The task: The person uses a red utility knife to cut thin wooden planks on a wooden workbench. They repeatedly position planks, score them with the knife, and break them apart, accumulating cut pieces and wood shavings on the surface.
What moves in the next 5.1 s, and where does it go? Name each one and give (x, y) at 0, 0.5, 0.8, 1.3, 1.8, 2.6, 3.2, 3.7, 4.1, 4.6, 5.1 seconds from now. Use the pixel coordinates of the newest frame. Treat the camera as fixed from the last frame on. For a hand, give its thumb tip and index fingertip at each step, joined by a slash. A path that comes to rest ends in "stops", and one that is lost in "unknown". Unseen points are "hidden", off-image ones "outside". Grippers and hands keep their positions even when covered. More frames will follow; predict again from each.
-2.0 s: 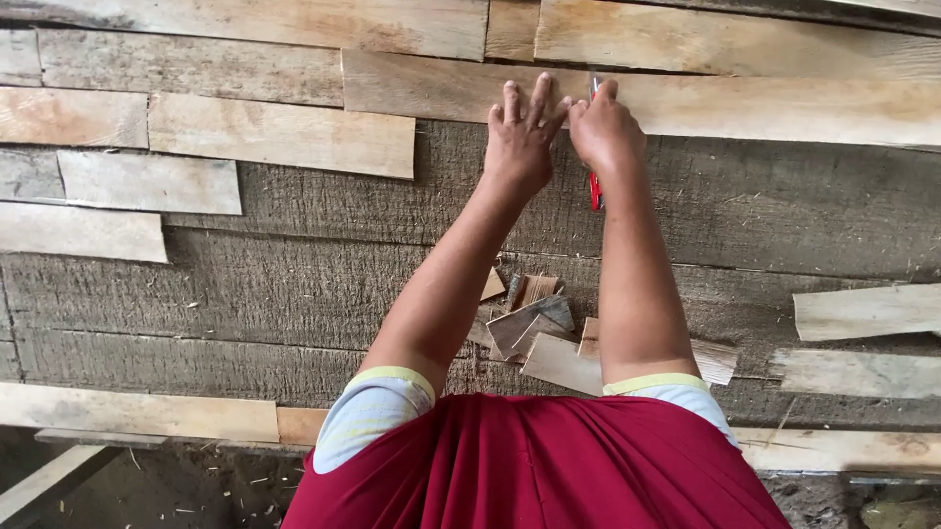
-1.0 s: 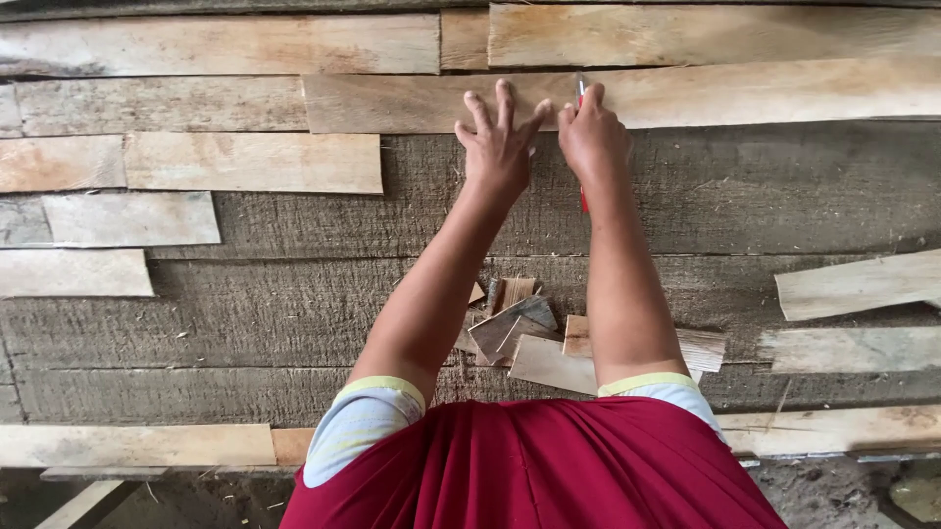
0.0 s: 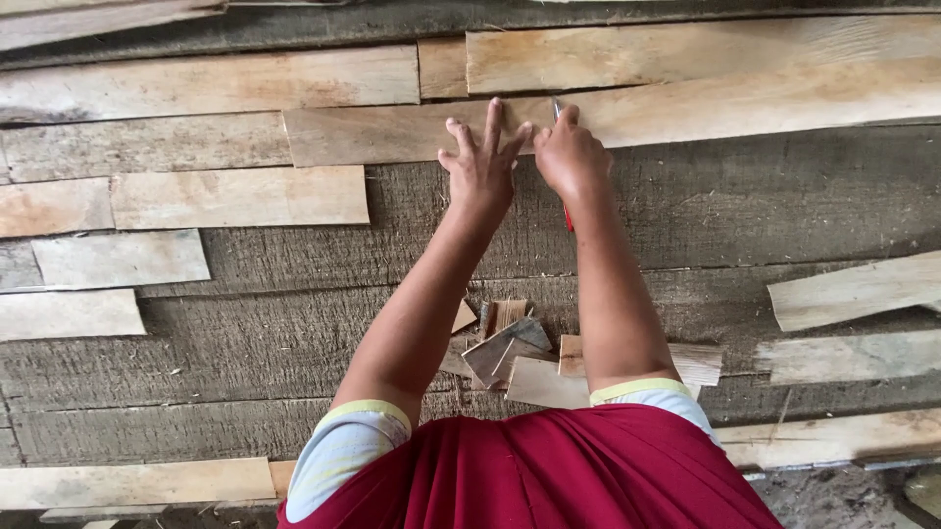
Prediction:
red utility knife: (563, 162) (563, 186) (557, 156) (561, 146) (555, 124) (564, 182) (574, 212) (556, 127) (561, 165) (588, 140) (592, 130)
long pale wood veneer strip: (654, 113) (654, 113) (654, 113) (654, 113) (654, 113) (654, 113) (654, 113) (654, 113) (654, 113) (754, 102) (756, 108)
left hand: (497, 175)/(528, 126) (515, 166)/(521, 130) (514, 167)/(520, 131) (513, 170)/(520, 132) (505, 164)/(528, 121) (509, 161)/(525, 120) (513, 158)/(527, 119) (508, 160)/(529, 116) (506, 160)/(528, 117) (509, 164)/(527, 120) (491, 174)/(514, 121)
right hand: (543, 127)/(559, 128) (543, 159)/(562, 155) (545, 173)/(556, 172) (548, 155)/(565, 151) (545, 133)/(564, 124) (538, 157)/(561, 147) (556, 176)/(575, 174) (545, 130)/(562, 123) (543, 138)/(560, 133) (576, 160)/(592, 125) (587, 165)/(598, 110)

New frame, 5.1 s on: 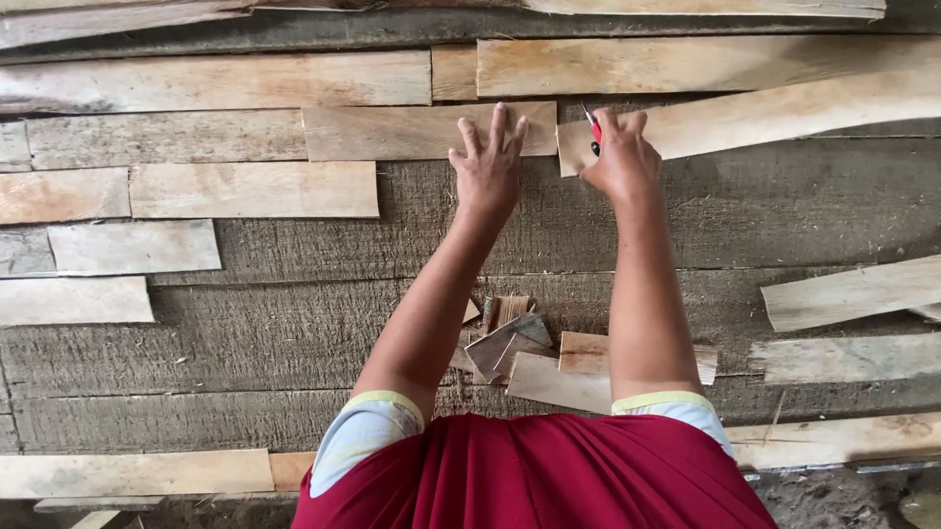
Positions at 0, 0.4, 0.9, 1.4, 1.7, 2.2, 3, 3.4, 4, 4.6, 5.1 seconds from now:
red utility knife: (595, 134) (610, 165) (503, 281) (551, 279) (530, 282) (422, 241) (387, 216) stops
long pale wood veneer strip: (750, 118) (754, 188) (614, 404) (545, 526) (511, 524) (380, 375) (337, 296) (354, 288) (374, 277) (371, 270) (381, 261)
left hand: (498, 173)/(522, 123) (504, 192)/(529, 134) (444, 274)/(419, 236) (342, 334)/(335, 305) (319, 325)/(305, 300) (291, 318)/(232, 305) (320, 274)/(282, 249) (448, 333)/(436, 295) (405, 310)/(412, 305) (340, 273)/(312, 246) (335, 270)/(314, 241)
right hand: (590, 166)/(601, 114) (613, 188)/(619, 167) (505, 297)/(503, 282) (537, 297)/(548, 285) (517, 299)/(530, 285) (410, 257)/(420, 240) (379, 237)/(388, 215) (380, 234)/(389, 210) (387, 239)/(395, 215) (384, 231)/(391, 208) (385, 231)/(391, 210)

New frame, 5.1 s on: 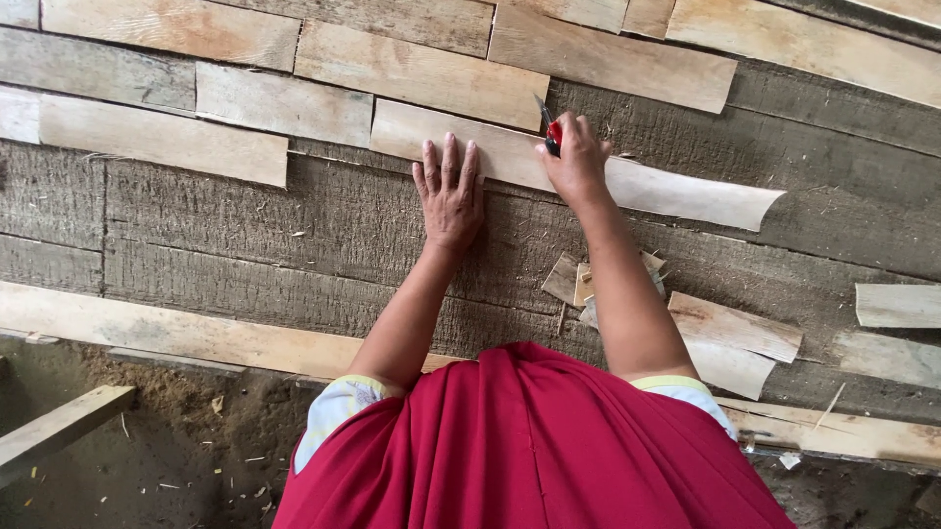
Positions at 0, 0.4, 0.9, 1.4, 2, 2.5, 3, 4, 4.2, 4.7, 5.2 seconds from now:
red utility knife: (553, 135) (594, 148) (589, 161) (585, 166) (607, 179) (590, 183) (588, 182) (577, 227) (578, 235) (599, 208) (583, 202)
left hand: (481, 179)/(476, 143) (483, 176)/(484, 138) (488, 175)/(488, 140) (520, 195)/(555, 167) (554, 192)/(574, 161) (558, 192)/(570, 157) (555, 188)/(570, 154) (558, 187)/(568, 153) (562, 186)/(572, 152) (557, 189)/(568, 154) (554, 189)/(573, 154)
right hand: (539, 151)/(555, 130) (589, 153)/(601, 146) (578, 170)/(594, 152) (577, 174)/(588, 160) (576, 178)/(603, 175) (569, 176)/(590, 180) (572, 179)/(589, 178) (558, 220)/(578, 225) (557, 227)/(577, 231) (585, 198)/(602, 198) (569, 178)/(590, 171)

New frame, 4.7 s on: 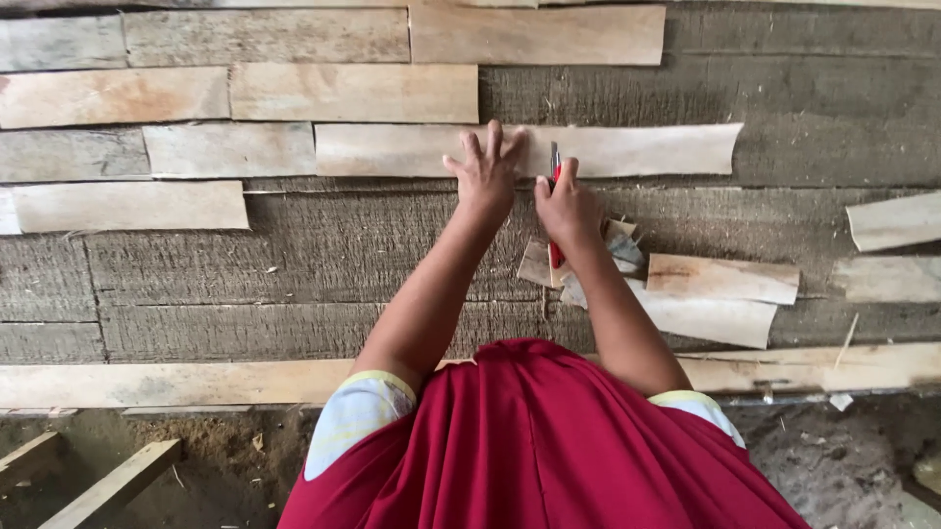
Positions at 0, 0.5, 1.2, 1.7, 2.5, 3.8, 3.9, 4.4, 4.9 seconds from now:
red utility knife: (556, 188) (543, 185) (543, 184) (541, 185) (545, 232) (540, 169) (540, 167) (540, 182) (540, 218)
right hand: (539, 181)/(557, 177) (522, 164)/(544, 153) (525, 161)/(543, 150) (521, 165)/(538, 155) (519, 208)/(542, 197) (527, 162)/(540, 157) (526, 161)/(544, 152) (521, 166)/(538, 159) (528, 184)/(539, 179)

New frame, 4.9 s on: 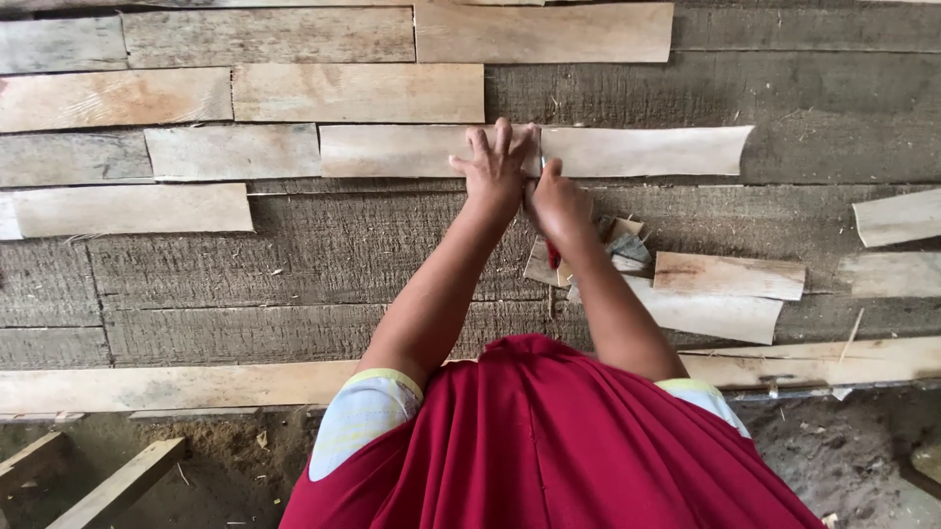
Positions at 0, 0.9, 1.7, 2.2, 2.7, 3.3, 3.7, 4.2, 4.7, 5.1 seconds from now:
red utility knife: (548, 217) (550, 181) (556, 200) (621, 151) (570, 228) (611, 233) (513, 220) (460, 211) (461, 207) (469, 200)
short curled tan veneer piece: hidden (654, 152) (654, 152) (661, 163) (633, 177) (480, 257) (389, 228) (345, 211) stops
left hand: (520, 175)/(527, 134) (517, 178)/(527, 136) (517, 175)/(527, 133) (518, 174)/(521, 136) (497, 194)/(481, 166) (375, 263)/(339, 246) (390, 269)/(350, 241) (362, 245)/(329, 211) (356, 238)/(326, 207) (355, 238)/(326, 206)
right hand: (536, 183)/(546, 178) (534, 163)/(554, 150) (530, 175)/(549, 165) (618, 169)/(625, 152) (554, 220)/(566, 207) (582, 232)/(595, 210) (489, 213)/(500, 201) (438, 204)/(451, 192) (440, 205)/(451, 194) (449, 194)/(458, 185)

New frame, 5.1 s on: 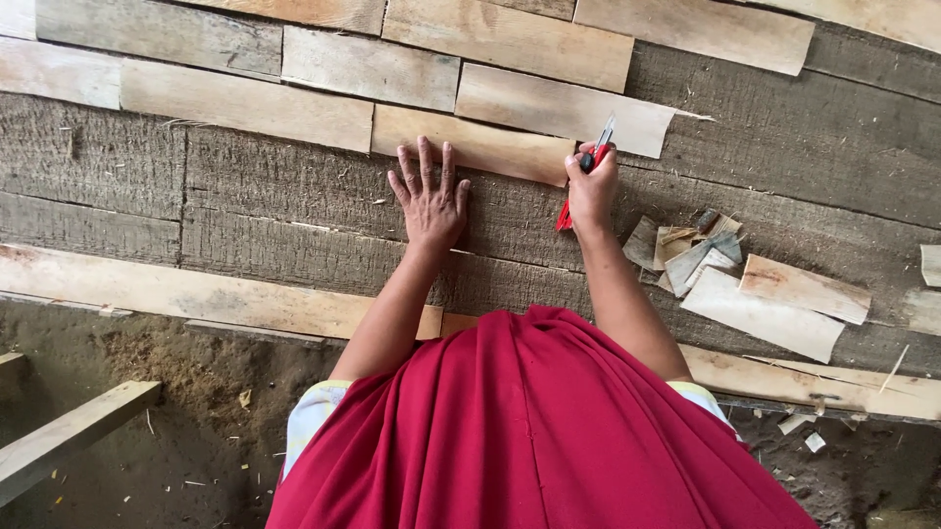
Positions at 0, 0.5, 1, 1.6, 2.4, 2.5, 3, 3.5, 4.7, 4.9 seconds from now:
red utility knife: (590, 166) (591, 167) (667, 161) (670, 149) (668, 146) (669, 146) (671, 150) (633, 172) (618, 200) (600, 212)
short curled tan veneer piece: (473, 145) (474, 146) (477, 147) (478, 143) (478, 143) (478, 143) (476, 144) (476, 147) (492, 185) (479, 217)
left hand: (468, 182)/(449, 144) (469, 182)/(450, 145) (500, 154)/(489, 113) (520, 130)/(511, 93) (521, 129)/(515, 90) (522, 128)/(515, 89) (523, 180)/(533, 140) (533, 205)/(537, 166) (534, 213)/(541, 174) (544, 226)/(554, 189)
right hand: (571, 157)/(583, 149) (570, 158)/(584, 150) (648, 161)/(667, 152) (649, 152)/(670, 140) (649, 152)/(669, 139) (650, 152)/(669, 140) (653, 156)/(667, 141) (615, 178)/(627, 168) (596, 195)/(605, 186) (578, 209)/(589, 202)

